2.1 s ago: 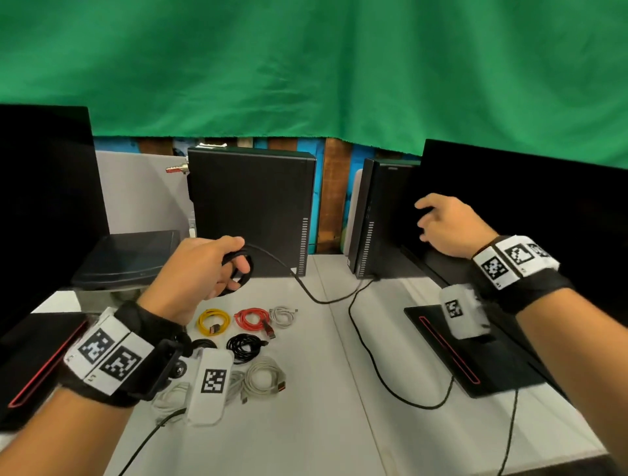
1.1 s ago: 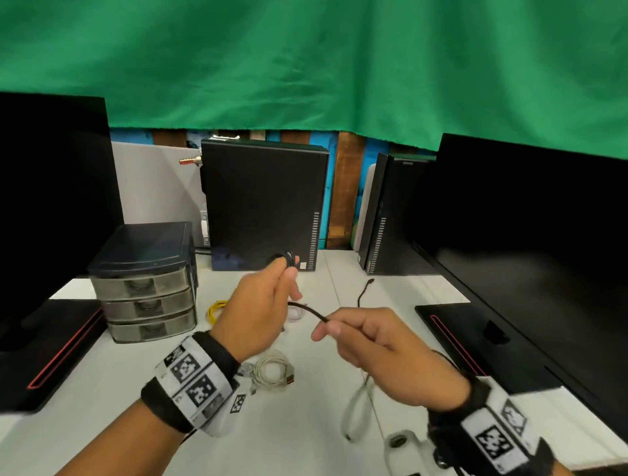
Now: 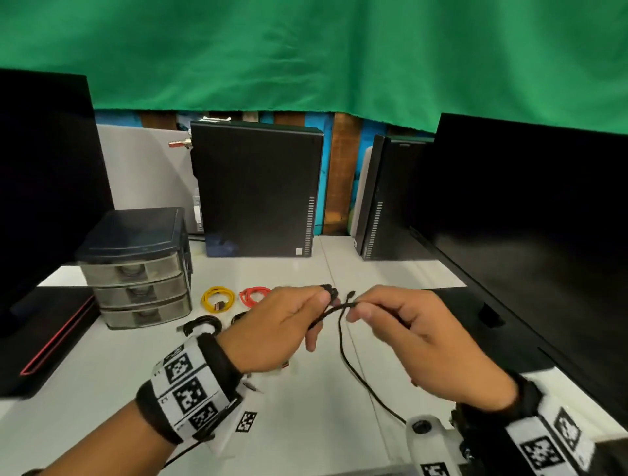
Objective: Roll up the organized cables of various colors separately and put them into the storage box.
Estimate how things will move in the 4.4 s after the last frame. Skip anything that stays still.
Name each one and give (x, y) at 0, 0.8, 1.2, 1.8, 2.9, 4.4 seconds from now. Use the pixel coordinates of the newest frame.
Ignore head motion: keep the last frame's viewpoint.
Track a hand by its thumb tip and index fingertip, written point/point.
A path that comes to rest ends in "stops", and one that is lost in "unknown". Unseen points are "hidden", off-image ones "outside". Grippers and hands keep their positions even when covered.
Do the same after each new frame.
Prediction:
long black cable: (327, 296) (320, 270) (335, 323) (330, 328) (294, 267) (290, 255)
left hand: (327, 286)/(330, 326) (329, 280)/(342, 294) (356, 332)/(352, 343) (327, 350)/(345, 340) (320, 285)/(308, 291) (274, 230)/(293, 240)
right hand: (360, 309)/(348, 325) (320, 353)/(303, 347) (383, 287)/(377, 291) (377, 290)/(372, 290) (333, 324)/(336, 341) (334, 327)/(319, 320)

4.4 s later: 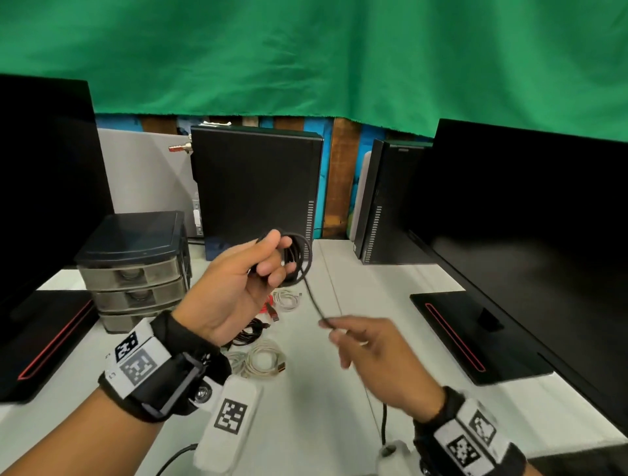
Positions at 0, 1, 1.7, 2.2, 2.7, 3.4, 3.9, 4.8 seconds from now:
long black cable: (289, 259) (280, 251) (345, 318) (360, 328) (326, 305) (329, 313) (321, 307) (286, 275)
left hand: (273, 235)/(292, 245) (285, 243)/(297, 262) (350, 293)/(357, 322) (368, 312)/(355, 329) (307, 256)/(318, 301) (318, 266)/(324, 306) (332, 287)/(316, 299) (292, 252)/(284, 263)
right hand: (333, 331)/(318, 324) (294, 387)/(281, 390) (363, 304)/(353, 320) (399, 291)/(385, 306) (353, 313)/(351, 329) (369, 287)/(359, 292) (342, 310)/(307, 315) (301, 352)/(303, 363)

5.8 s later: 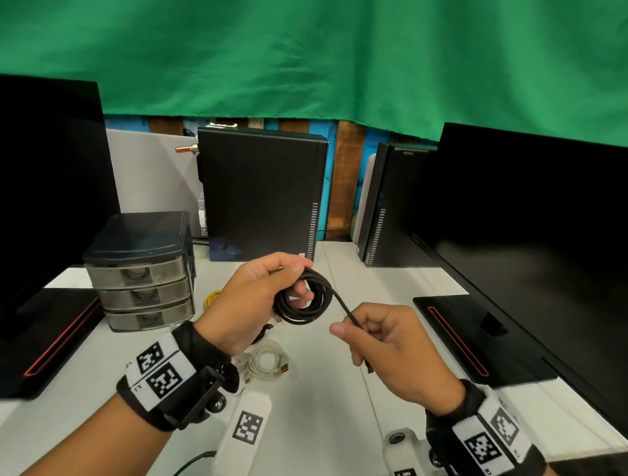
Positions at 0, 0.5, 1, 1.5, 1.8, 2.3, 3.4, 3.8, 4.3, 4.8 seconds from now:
long black cable: (303, 295) (320, 310) (326, 309) (318, 293) (318, 297) (282, 295) (265, 289) (279, 295) (270, 322) (261, 322)
left hand: (298, 265)/(314, 269) (318, 301)/(329, 280) (312, 282)/(332, 277) (307, 271)/(322, 256) (309, 280)/(321, 258) (278, 262)/(292, 263) (251, 266)/(268, 263) (153, 258)/(148, 253) (150, 268)/(153, 270) (168, 296)/(153, 271)
right hand: (334, 326)/(342, 342) (381, 282)/(367, 304) (349, 314)/(331, 313) (336, 321)/(332, 311) (340, 300)/(322, 290) (305, 274)/(289, 279) (265, 290)/(262, 304) (283, 294)/(278, 303) (278, 319)/(271, 331) (268, 320)/(264, 333)

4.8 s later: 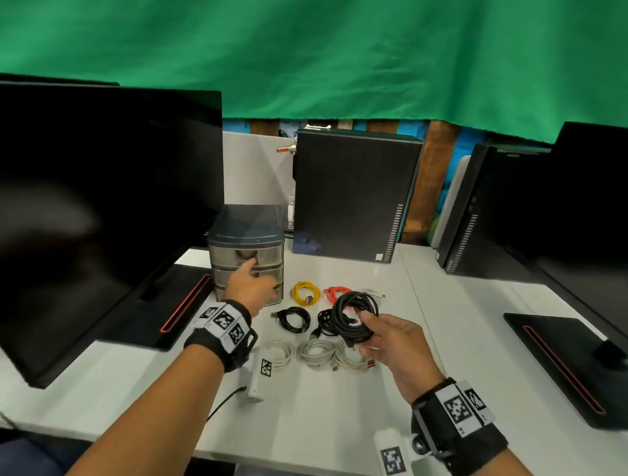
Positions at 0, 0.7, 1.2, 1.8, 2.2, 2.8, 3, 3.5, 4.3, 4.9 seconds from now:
long black cable: (354, 316) (329, 312) (262, 249) (242, 265) (231, 261) (241, 256) stops
coiled yellow cable: (305, 292) (305, 292) (305, 292) (305, 292) (305, 292) (305, 292) (305, 292) (308, 300) (255, 253) (259, 267)
translucent plastic drawer: (246, 256) (246, 256) (250, 274) (254, 279) (253, 284) (258, 274) (263, 275) (263, 279) (265, 284) (263, 287)
left hand: (270, 281)/(256, 258) (254, 291)/(247, 249) (250, 278)/(247, 272) (252, 275)/(244, 288) (246, 273)/(241, 291) (239, 267)/(244, 275) (240, 271)/(235, 247) (244, 279)/(227, 249) (248, 280)/(224, 243) (251, 283)/(225, 247)
right hand: (362, 315)/(356, 326) (338, 310)/(332, 318) (272, 244)/(281, 244) (261, 255)/(265, 260) (234, 262)/(249, 279) (315, 245)/(321, 266) (310, 303)/(317, 315) (311, 298)/(310, 288) (261, 266)/(274, 269) (268, 272)/(274, 271)

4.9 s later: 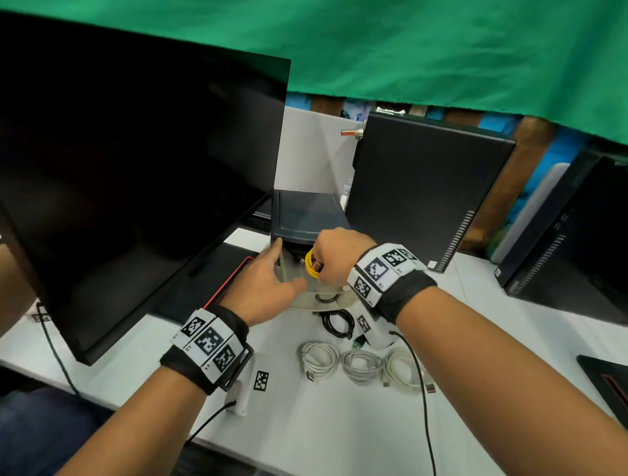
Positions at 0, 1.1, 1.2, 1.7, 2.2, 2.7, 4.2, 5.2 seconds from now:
coiled yellow cable: (313, 263) (332, 253) (332, 253) (332, 253) (332, 253) (332, 253) (332, 253) hidden
coiled red cable: hidden (381, 297) (380, 296) (382, 277) (297, 270) (307, 274) (308, 253) hidden
translucent plastic drawer: (316, 286) (324, 280) (324, 280) (323, 280) (312, 290) (309, 289) (321, 266) (316, 248)
left hand: (302, 279)/(277, 234) (308, 280)/(283, 231) (309, 280)/(282, 231) (320, 280)/(282, 234) (321, 300)/(285, 234) (322, 303)/(298, 239) (309, 275)/(288, 222) (317, 281)/(320, 260)
right hand: (321, 269)/(328, 269) (378, 303)/(391, 295) (381, 294)/(390, 293) (386, 280)/(387, 276) (315, 279)/(309, 278) (313, 279)/(307, 277) (365, 218)/(358, 229) (410, 322)/(409, 296)

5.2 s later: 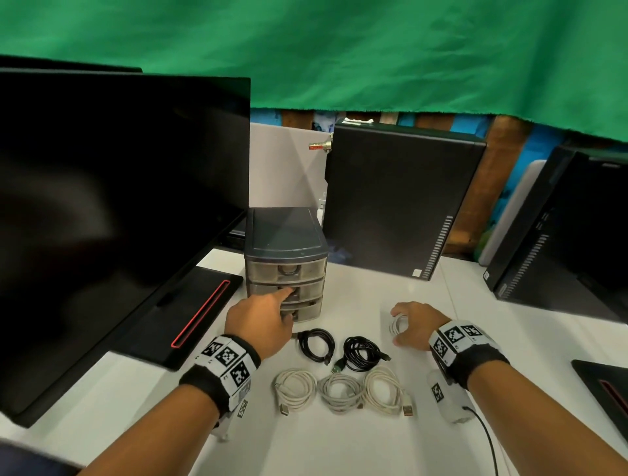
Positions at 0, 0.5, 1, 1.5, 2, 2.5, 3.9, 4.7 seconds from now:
small thin white cable coil: (398, 325) (402, 329) (405, 330) (363, 280) (283, 308) (260, 294) stops
coiled off-white USB cable: (295, 389) (295, 389) (295, 389) (295, 389) (295, 389) (295, 389) (277, 311) (281, 312)
translucent plastic drawer: (289, 292) (289, 292) (288, 296) (288, 315) (263, 330) (249, 331) (248, 340) (250, 339)
left hand: (291, 306)/(293, 282) (274, 307)/(272, 312) (290, 323)/(293, 295) (278, 299)/(282, 292) (275, 340)/(273, 347) (277, 339)/(273, 347) (268, 342)/(273, 348) (274, 343)/(278, 349)
right hand: (394, 338)/(393, 310) (396, 341)/(397, 313) (398, 343)/(399, 317) (352, 300)/(347, 274) (292, 308)/(291, 295) (270, 301)/(274, 311) (273, 331)/(272, 302) (275, 317)/(293, 324)

